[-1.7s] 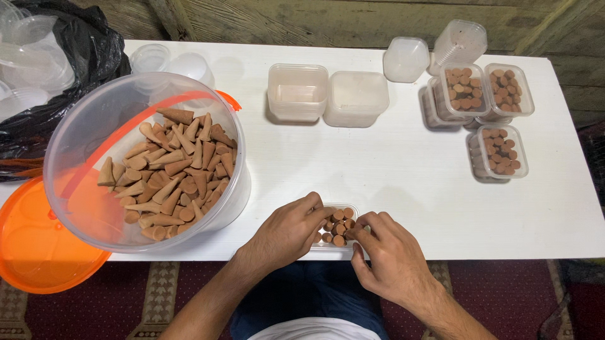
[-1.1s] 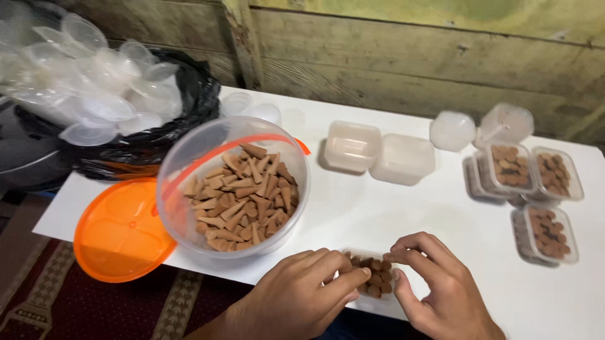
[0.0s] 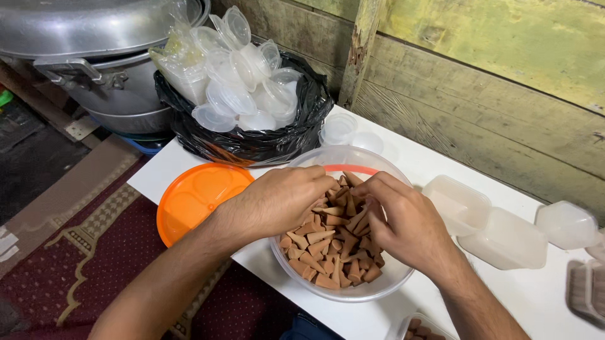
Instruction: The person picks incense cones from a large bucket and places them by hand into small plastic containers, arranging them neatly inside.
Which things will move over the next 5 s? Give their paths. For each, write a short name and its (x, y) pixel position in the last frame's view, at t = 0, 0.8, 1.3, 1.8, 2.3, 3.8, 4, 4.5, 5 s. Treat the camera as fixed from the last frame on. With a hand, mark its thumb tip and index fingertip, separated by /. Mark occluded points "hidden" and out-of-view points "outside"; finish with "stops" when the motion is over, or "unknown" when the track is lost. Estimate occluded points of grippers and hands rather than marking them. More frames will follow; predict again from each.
left hand: (322, 201)/(325, 194) (323, 216)/(336, 220) (311, 219)/(326, 215) (309, 225)/(319, 226) (315, 208)/(322, 210) (342, 236)/(354, 237) (344, 235)/(345, 246) (356, 235)/(369, 240) (359, 239)/(366, 244)
right hand: (374, 205)/(358, 197) (393, 197)/(373, 174) (391, 195)/(375, 174) (391, 196)/(373, 176) (391, 197)/(372, 180) (390, 199)/(371, 181) (390, 200)/(372, 181) (390, 200)/(373, 180) (399, 197)/(384, 176)

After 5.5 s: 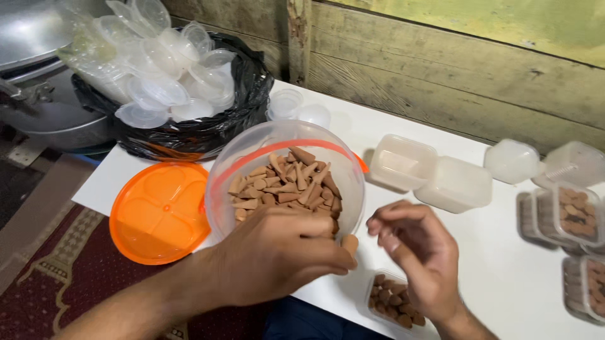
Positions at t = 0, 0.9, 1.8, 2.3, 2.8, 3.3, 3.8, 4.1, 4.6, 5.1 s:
brown incense cone: (350, 246) (439, 298) hidden hidden hidden hidden hidden hidden hidden hidden
left hand: (348, 260)/(345, 265) (426, 300)/(430, 291) (387, 336)/(402, 268) outside/(399, 272) outside/(399, 273) outside/(399, 274) outside/(400, 274) outside/(399, 274) (389, 304)/(397, 269) outside/(420, 318)
right hand: (387, 234)/(382, 216) (450, 313)/(450, 298) (406, 296)/(409, 296) (401, 293)/(405, 296) (400, 294)/(404, 296) (400, 294)/(404, 297) (399, 294)/(404, 296) (399, 293)/(404, 295) (415, 294)/(419, 293) (435, 290)/(433, 281)

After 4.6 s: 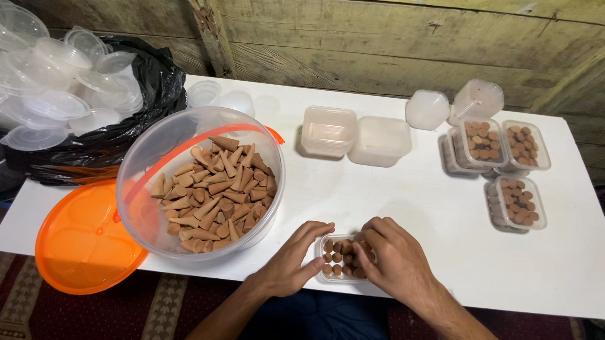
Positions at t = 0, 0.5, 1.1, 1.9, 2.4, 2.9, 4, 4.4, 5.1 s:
brown incense cone: hidden hidden hidden hidden hidden hidden hidden (227, 194) (318, 235)
left hand: (327, 259)/(334, 227) (329, 291)/(340, 260) (167, 185)/(180, 151) (212, 188)/(219, 170) (216, 181)/(225, 187) (228, 183)/(236, 190) (226, 193)/(226, 187) (226, 199)/(231, 187) (378, 255)/(372, 246)
right hand: (355, 246)/(360, 244) (361, 234)/(359, 227) (244, 147)/(227, 136) (246, 119)/(227, 106) (235, 124)/(229, 108) (233, 123)/(228, 108) (233, 122)/(223, 102) (273, 162)/(272, 139) (378, 256)/(390, 237)

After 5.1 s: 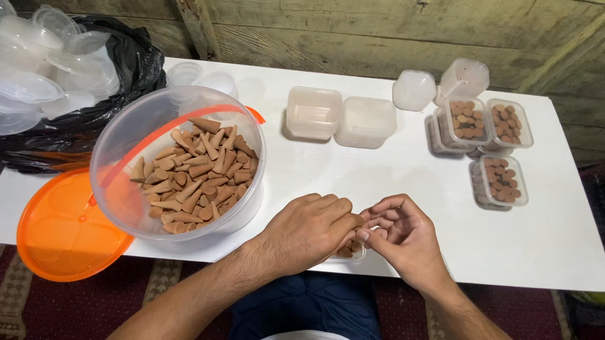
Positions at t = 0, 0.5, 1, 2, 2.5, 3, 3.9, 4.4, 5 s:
brown incense cone: (299, 212) (347, 232) (332, 243) hidden hidden hidden hidden hidden hidden
left hand: (359, 231)/(353, 222) (313, 222)/(315, 202) (311, 218)/(312, 201) (312, 220)/(313, 203) (312, 220)/(315, 203) (312, 220)/(315, 203) (193, 253)/(207, 232) (149, 149)/(151, 145) (160, 174)/(179, 171)
right hand: (360, 233)/(372, 213) (355, 239)/(347, 228) (334, 247)/(335, 247) (332, 241)/(339, 243) (348, 241)/(333, 238) (353, 242)/(336, 236) (293, 155)/(255, 164) (204, 127)/(172, 122) (215, 122)/(181, 101)

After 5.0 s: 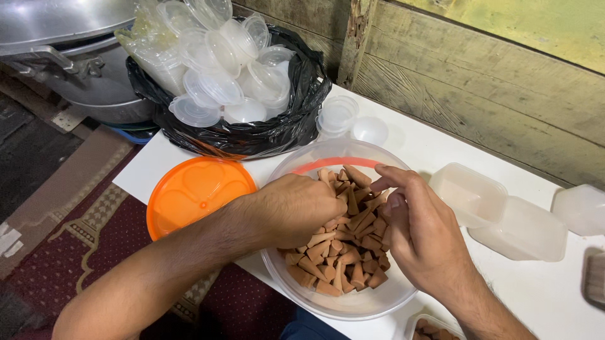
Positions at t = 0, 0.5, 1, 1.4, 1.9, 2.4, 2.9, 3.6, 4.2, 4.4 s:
left hand: (307, 218)/(322, 219) (319, 236)/(329, 240) (331, 230)/(331, 243) (342, 249)/(340, 257) (328, 212)/(335, 224) (334, 195)/(359, 184) (326, 187)/(332, 199) (329, 191)/(336, 190) (310, 227)/(321, 230) (313, 230)/(327, 232)
right hand: (403, 206)/(378, 172) (405, 205)/(381, 169) (402, 200)/(384, 170) (402, 202)/(383, 172) (403, 202)/(383, 171) (408, 202)/(393, 165) (405, 199)/(389, 168) stops

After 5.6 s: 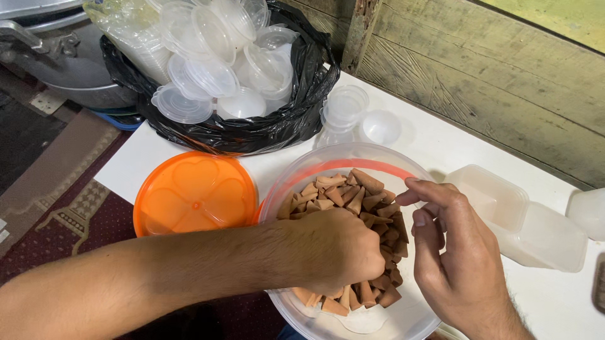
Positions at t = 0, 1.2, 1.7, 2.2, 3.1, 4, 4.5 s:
brown incense cone: hidden (376, 308) outside outside outside hidden hidden
left hand: (336, 263)/(340, 272) (374, 316)/(379, 297) outside outside outside/(475, 332) outside/(472, 337) outside
right hand: (424, 217)/(412, 186) (498, 296)/(504, 275) outside outside outside outside outside

